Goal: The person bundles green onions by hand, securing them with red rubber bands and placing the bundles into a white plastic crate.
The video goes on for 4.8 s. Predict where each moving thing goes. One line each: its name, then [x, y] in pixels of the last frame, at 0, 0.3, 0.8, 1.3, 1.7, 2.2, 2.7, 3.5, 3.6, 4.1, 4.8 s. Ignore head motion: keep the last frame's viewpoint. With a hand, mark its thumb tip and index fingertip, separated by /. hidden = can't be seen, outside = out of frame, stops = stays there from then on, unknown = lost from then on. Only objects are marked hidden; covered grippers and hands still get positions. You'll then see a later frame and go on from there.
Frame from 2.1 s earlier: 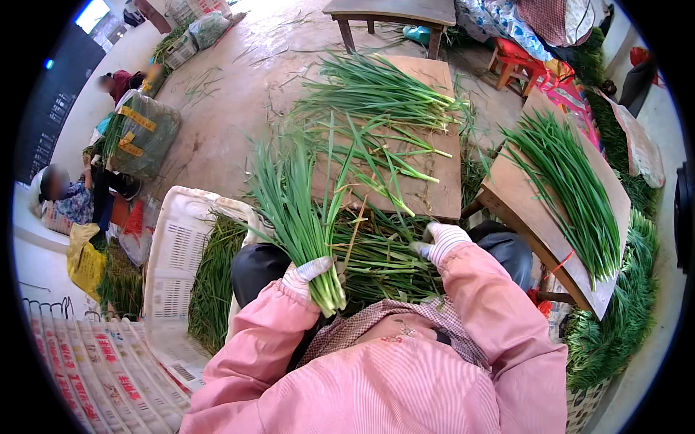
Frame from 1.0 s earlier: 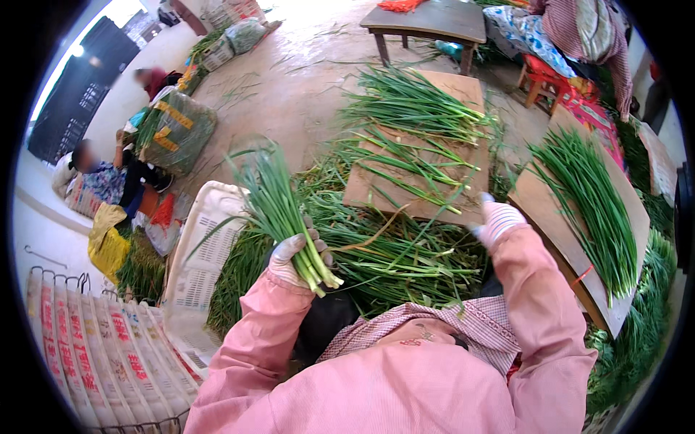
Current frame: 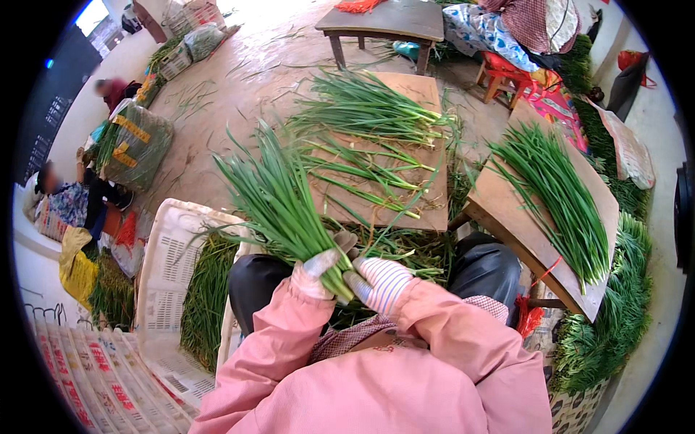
thick bunch of trimmed green onions: [291, 217] [226, 216] [294, 216] [201, 217] [244, 230] [271, 222] [314, 199] [192, 225] [182, 220] [241, 216] [264, 207]
left hand: [333, 254]/[330, 236] [256, 225]/[255, 215] [325, 224]/[321, 225] [263, 223]/[254, 220] [295, 242]/[289, 241] [324, 262]/[317, 245] [363, 256]/[354, 239] [264, 262]/[255, 245] [267, 263]/[261, 246] [305, 262]/[298, 248] [302, 253]/[295, 234]
right hand: [347, 278]/[358, 277] [377, 273]/[385, 270] [412, 225]/[418, 222] [425, 266]/[428, 258] [414, 301]/[423, 290] [408, 275]/[412, 265] [379, 271]/[377, 264] [416, 199]/[420, 185] [415, 199]/[420, 185] [425, 229]/[423, 233] [383, 324]/[388, 316]

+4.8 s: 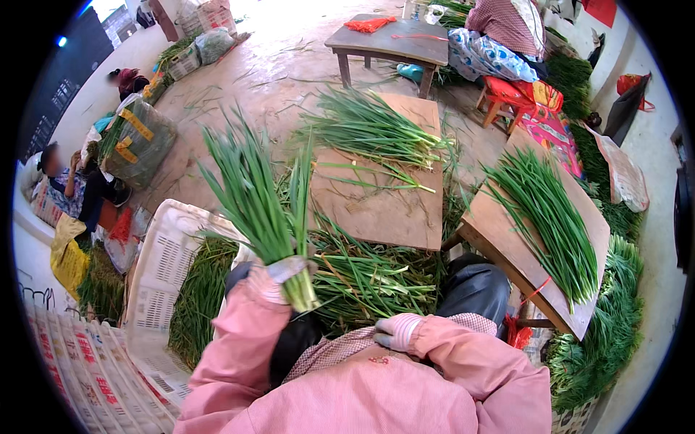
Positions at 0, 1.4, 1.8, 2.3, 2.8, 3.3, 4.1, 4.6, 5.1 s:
thick bunch of trimmed green onions: [266, 217] [176, 231] [251, 222] [375, 150] [387, 125] [326, 177] [446, 290] [510, 347] [634, 113]
left hand: [300, 263]/[294, 245] [245, 275]/[231, 229] [288, 266]/[281, 230] [373, 218]/[383, 208] [398, 171]/[408, 166] [387, 205]/[382, 189] [375, 212]/[382, 218] [377, 234]/[379, 226] [391, 289]/[390, 269]
right hand: [373, 336]/[378, 329] [383, 264]/[385, 254] [323, 307]/[321, 291] [359, 224]/[385, 163] [371, 155]/[382, 134] [408, 252]/[412, 207] [517, 351]/[515, 325] [580, 386]/[577, 351] [649, 201]/[659, 155]

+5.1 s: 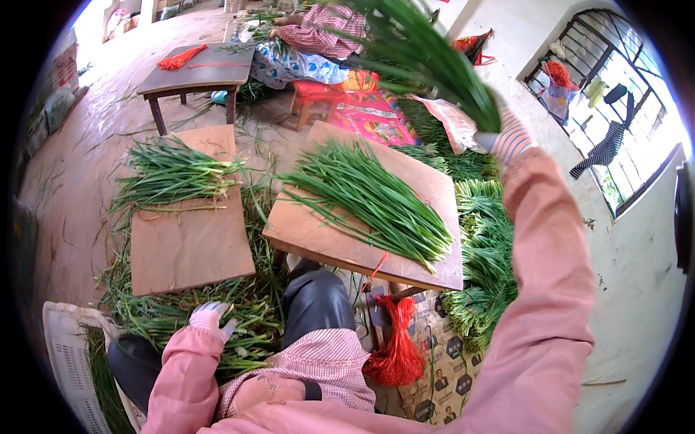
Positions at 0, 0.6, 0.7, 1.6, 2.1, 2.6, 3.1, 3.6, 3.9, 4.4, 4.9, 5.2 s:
thick bunch of trimmed green onions: [434, 60] [375, 194] [377, 193] [371, 183] [365, 186] hidden hidden hidden hidden hidden hidden hidden
loose pile of untrimmed green onions: [177, 175] [177, 175] [177, 175] [177, 175] [177, 175] [177, 175] [177, 175] [177, 175] [177, 175] [177, 175] [167, 179] [159, 196]
left hand: [234, 323]/[226, 305] [228, 323]/[220, 306] [228, 317]/[222, 300] [395, 246]/[417, 210] [371, 247]/[386, 221] [216, 323]/[205, 307] [221, 331]/[207, 314] [214, 326]/[203, 310] [216, 329]/[205, 315] [223, 331]/[211, 318] [227, 335]/[217, 321] [227, 332]/[217, 318]
right hand: [475, 139]/[479, 89] [428, 246]/[432, 209] [423, 244]/[431, 205] [409, 249]/[416, 212] [414, 248]/[424, 214] [316, 188]/[317, 158] [364, 225]/[350, 188] [438, 238]/[445, 222] [422, 248]/[428, 241] [260, 203]/[255, 165] [213, 209]/[209, 172] [212, 208]/[203, 172]

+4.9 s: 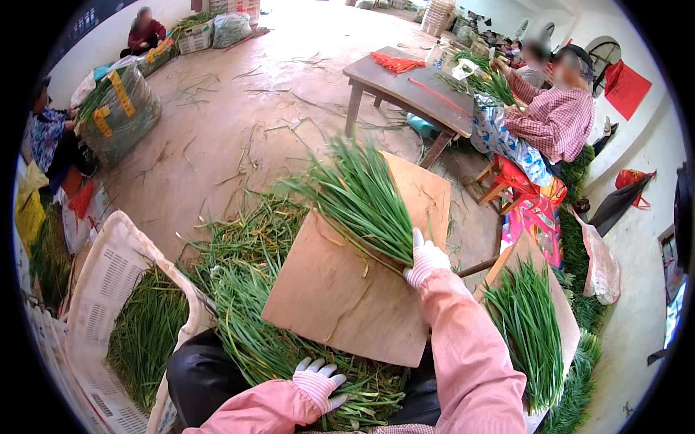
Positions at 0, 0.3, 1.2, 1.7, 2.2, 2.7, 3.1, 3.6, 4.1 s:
loose pile of untrimmed green onions: [367, 204] [358, 227] [344, 266] [352, 265] [352, 265] [352, 265] [352, 265] [344, 259] [369, 272]
small bunch of green onions: hidden hidden hidden hidden [345, 340] [253, 334] [237, 317] [272, 316] [283, 330]
left hand: [346, 399]/[341, 378] [347, 397]/[344, 376] [339, 399]/[338, 378] [353, 419]/[360, 405] [356, 372]/[357, 365] [279, 347]/[273, 331] [226, 317]/[254, 323] [294, 344]/[299, 347] [313, 356]/[318, 352]
right hand: [407, 273]/[421, 231] [418, 285]/[428, 240] [412, 324]/[414, 307] [421, 322]/[416, 322] [365, 404]/[361, 396] [341, 401]/[346, 390] [394, 337]/[404, 323] [408, 308]/[417, 298] [456, 306]/[448, 317]

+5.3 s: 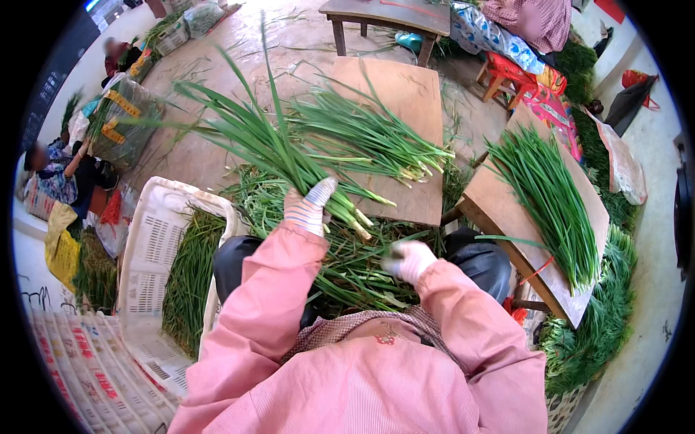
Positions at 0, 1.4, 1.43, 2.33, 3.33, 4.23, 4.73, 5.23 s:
small bunch of green onions: [288, 161] [296, 183] [296, 184] [338, 202] [318, 209] [249, 206] [303, 207] [314, 209]
left hand: [333, 181]/[324, 178] [356, 221]/[351, 216] [353, 221]/[348, 215] [368, 233]/[368, 237] [348, 228]/[342, 228] [271, 211]/[276, 206] [347, 225]/[356, 222] [352, 241]/[352, 242]
right hand: [384, 265]/[391, 258] [370, 243]/[373, 238] [370, 243]/[374, 238] [374, 263]/[367, 271] [358, 257]/[356, 264] [420, 143]/[422, 136] [418, 209]/[420, 194] [364, 284]/[362, 258]

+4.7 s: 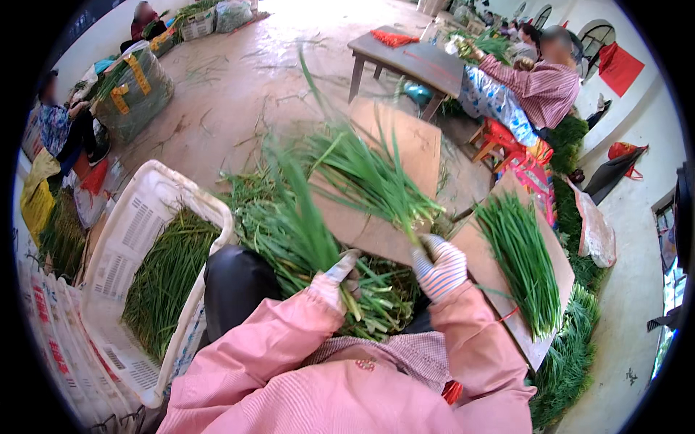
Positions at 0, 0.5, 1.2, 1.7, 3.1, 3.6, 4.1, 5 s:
small bunch of green onions: [309, 230] [318, 234] [302, 227] [258, 201] [349, 218] [335, 217] [299, 219] [185, 174]
left hand: [349, 254]/[354, 253] [349, 270]/[346, 271] [345, 262]/[341, 272] [289, 198]/[287, 215] [370, 268]/[363, 266] [348, 259]/[343, 257] [327, 266]/[327, 252] [239, 194]/[236, 193]
right hand: [413, 250]/[416, 238] [353, 310]/[350, 288] [360, 275]/[354, 268] [344, 286]/[340, 279] [377, 290]/[379, 274] [362, 285]/[366, 283] [348, 284]/[341, 288] [356, 306]/[367, 299]

